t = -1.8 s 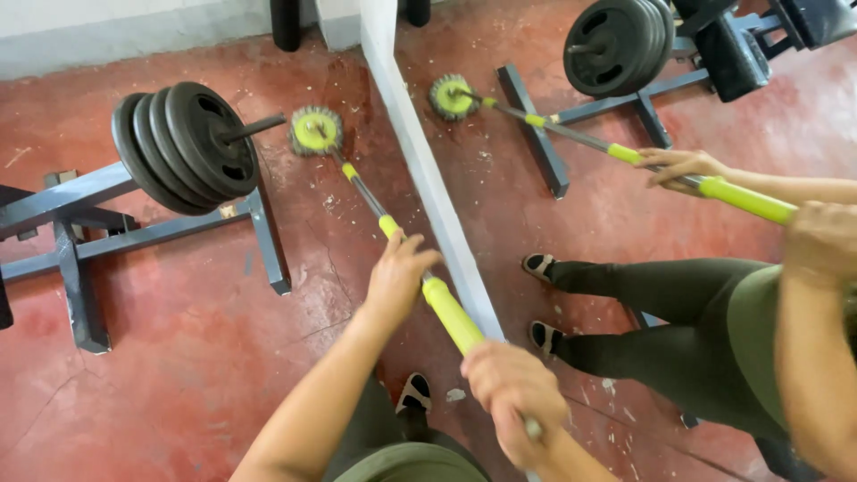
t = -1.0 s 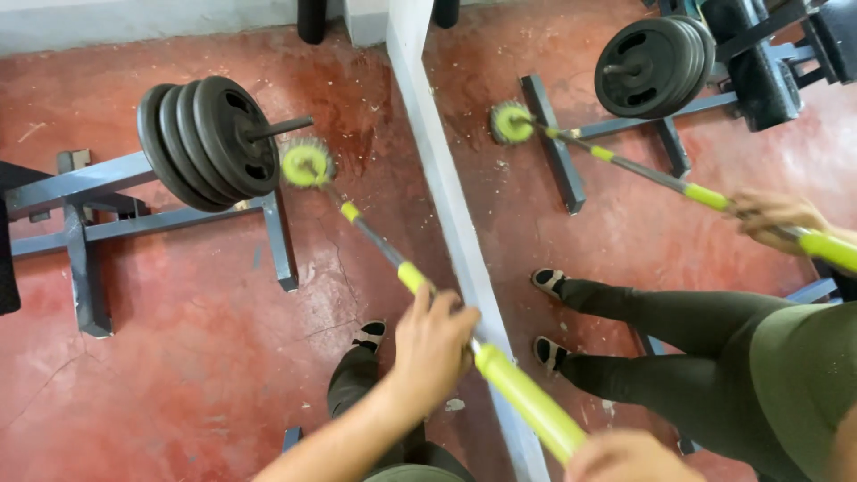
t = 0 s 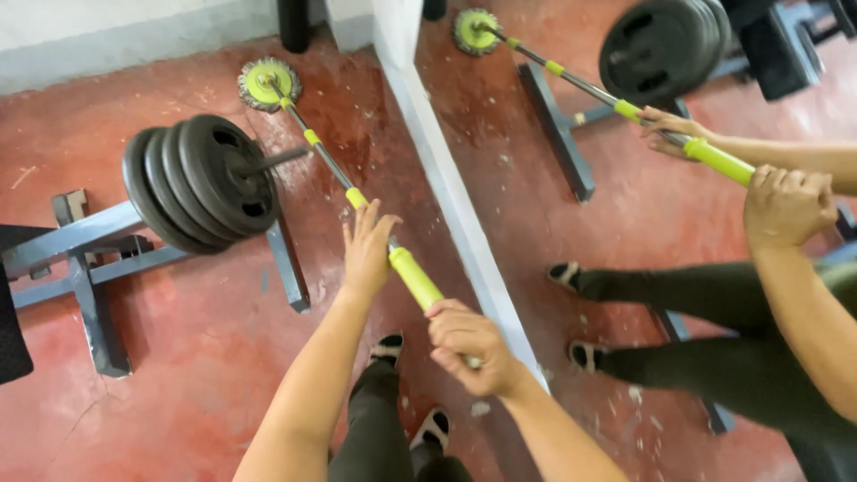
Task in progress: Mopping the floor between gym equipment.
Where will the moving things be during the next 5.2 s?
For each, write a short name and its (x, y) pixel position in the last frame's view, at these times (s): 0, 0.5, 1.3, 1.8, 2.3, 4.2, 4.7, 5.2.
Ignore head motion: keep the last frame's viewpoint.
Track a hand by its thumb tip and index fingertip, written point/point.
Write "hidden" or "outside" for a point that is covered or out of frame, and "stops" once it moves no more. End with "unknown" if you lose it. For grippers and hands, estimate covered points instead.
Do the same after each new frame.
lime-green spin mop with metal pole: (358, 199) (512, 292) (420, 181) (470, 276) (573, 388) (548, 317) (465, 254) outside
left hand: (386, 251)/(395, 226) (567, 344)/(589, 334) (438, 218)/(449, 208) (464, 284)/(462, 276) (600, 430)/(591, 416) (529, 317)/(538, 303) (436, 254)/(440, 243) (563, 480)/(567, 475)
right hand: (430, 352)/(456, 369) (655, 462)/(664, 481) (495, 328)/(484, 331) (627, 477)/(590, 468) outside outside (618, 390)/(592, 391) outside

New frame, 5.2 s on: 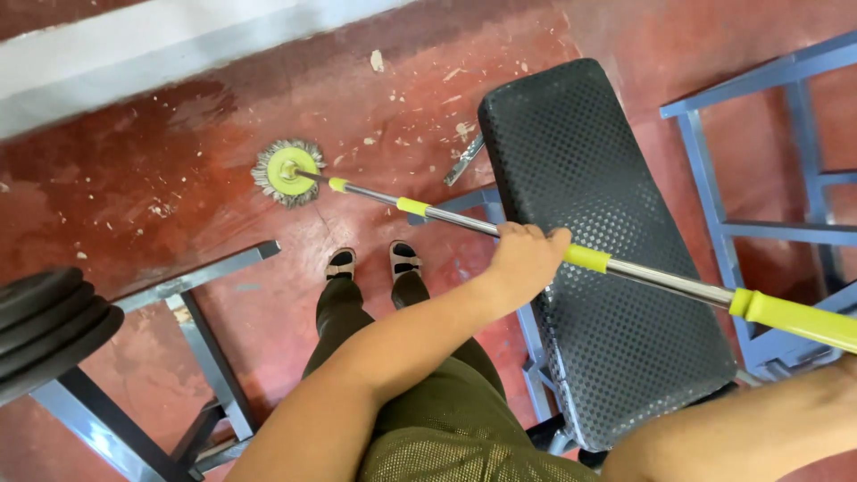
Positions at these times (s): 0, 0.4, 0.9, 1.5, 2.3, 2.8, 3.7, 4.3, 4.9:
lime-green spin mop with metal pole: (569, 253) (337, 255) (371, 306) (305, 352) outside (352, 422) outside (422, 313) (566, 478)
left hand: (549, 244)/(547, 238) (334, 257)/(333, 242) (377, 288)/(372, 265) (365, 345)/(358, 320) outside (405, 379)/(390, 373) outside (410, 330)/(442, 305) (609, 466)/(579, 456)
right hand: (845, 280)/(816, 284) (595, 259)/(590, 271) (704, 473)/outside outside outside outside outside outside outside

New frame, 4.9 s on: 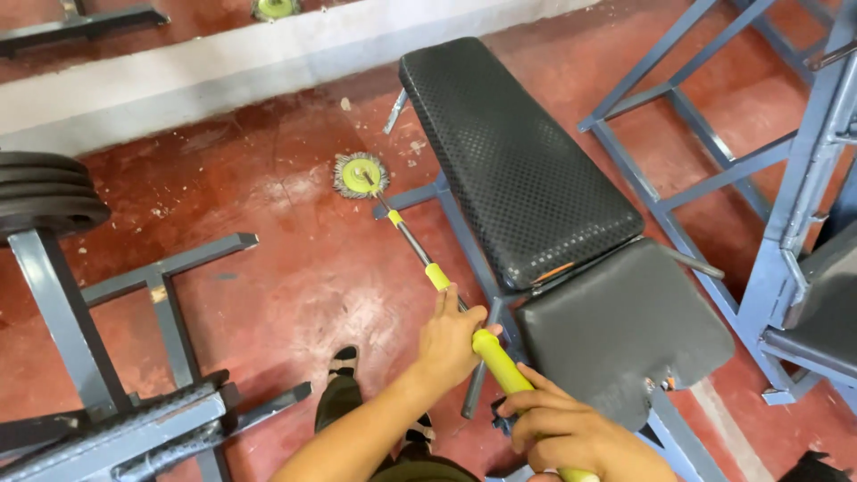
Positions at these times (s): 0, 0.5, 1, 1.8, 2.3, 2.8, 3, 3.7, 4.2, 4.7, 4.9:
lime-green spin mop with metal pole: (437, 276) (384, 195) (359, 186) (332, 343) outside outside outside outside outside outside outside
left hand: (497, 331)/(475, 329) (416, 248)/(415, 244) (396, 236)/(392, 230) (382, 338)/(373, 331) outside outside outside outside outside outside outside
right hand: (528, 476)/(545, 473) (412, 329)/(433, 325) (375, 337)/(394, 318) outside outside outside outside outside outside outside outside

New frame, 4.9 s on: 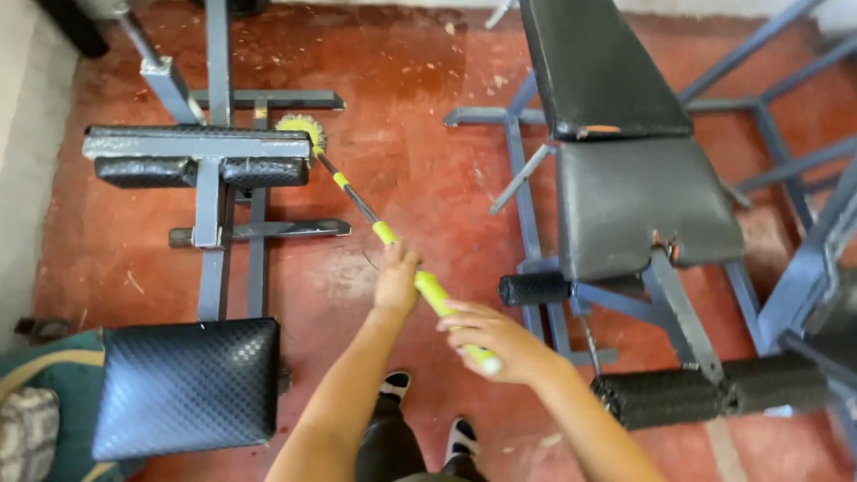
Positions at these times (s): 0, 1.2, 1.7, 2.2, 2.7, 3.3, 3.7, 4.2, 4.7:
lime-green spin mop with metal pole: (384, 233) (423, 310) outside outside (515, 285) outside (547, 431) (481, 403) (439, 360)
left hand: (411, 277)/(418, 266) (435, 350)/(429, 339) outside outside (397, 407)/(396, 386) outside/(564, 473) (522, 451)/(535, 446) (500, 445)/(498, 431) (443, 380)/(451, 379)
right hand: (460, 351)/(457, 344) outside outside outside (492, 380)/(505, 382) outside outside outside outside

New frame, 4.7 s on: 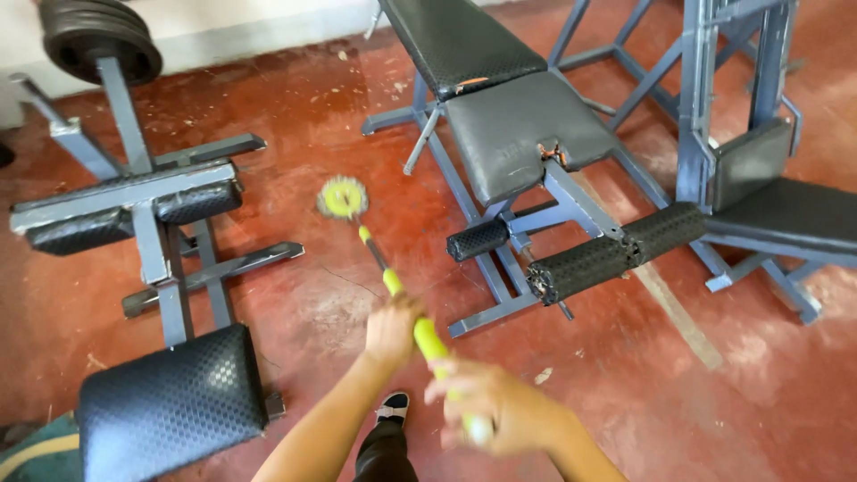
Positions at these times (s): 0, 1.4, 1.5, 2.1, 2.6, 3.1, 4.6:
lime-green spin mop with metal pole: (392, 281) outside outside outside outside outside outside
left hand: (413, 318)/(420, 315) outside outside/(433, 473) outside/(423, 458) outside outside outside
right hand: (442, 444)/(467, 426) outside outside outside outside outside outside

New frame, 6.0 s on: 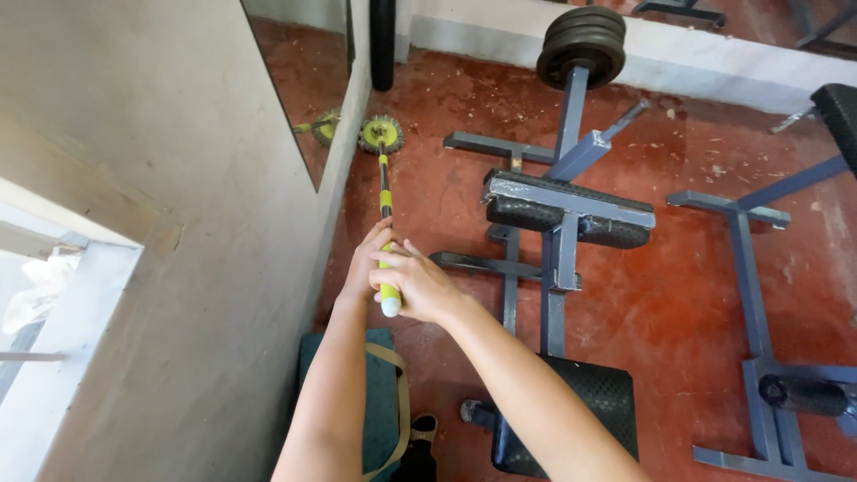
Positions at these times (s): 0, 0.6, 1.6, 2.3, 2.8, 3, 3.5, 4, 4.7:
lime-green spin mop with metal pole: (386, 199) (440, 316) (424, 243) (426, 155) (516, 341) (546, 429) (508, 344) (505, 300) (506, 283)
left hand: (395, 251)/(402, 244) (459, 385)/(457, 371) (419, 312)/(413, 268) (371, 411)/(367, 399) (520, 461)/(503, 397) outside/(572, 450) (492, 406)/(513, 379) (507, 377)/(517, 361) (499, 359)/(504, 345)
right hand: (375, 302)/(381, 289) (456, 472)/(463, 452) (400, 358)/(422, 374) (435, 244)/(431, 235) (540, 459)/(541, 457) outside outside (520, 471)/(517, 472) (504, 445)/(502, 446)

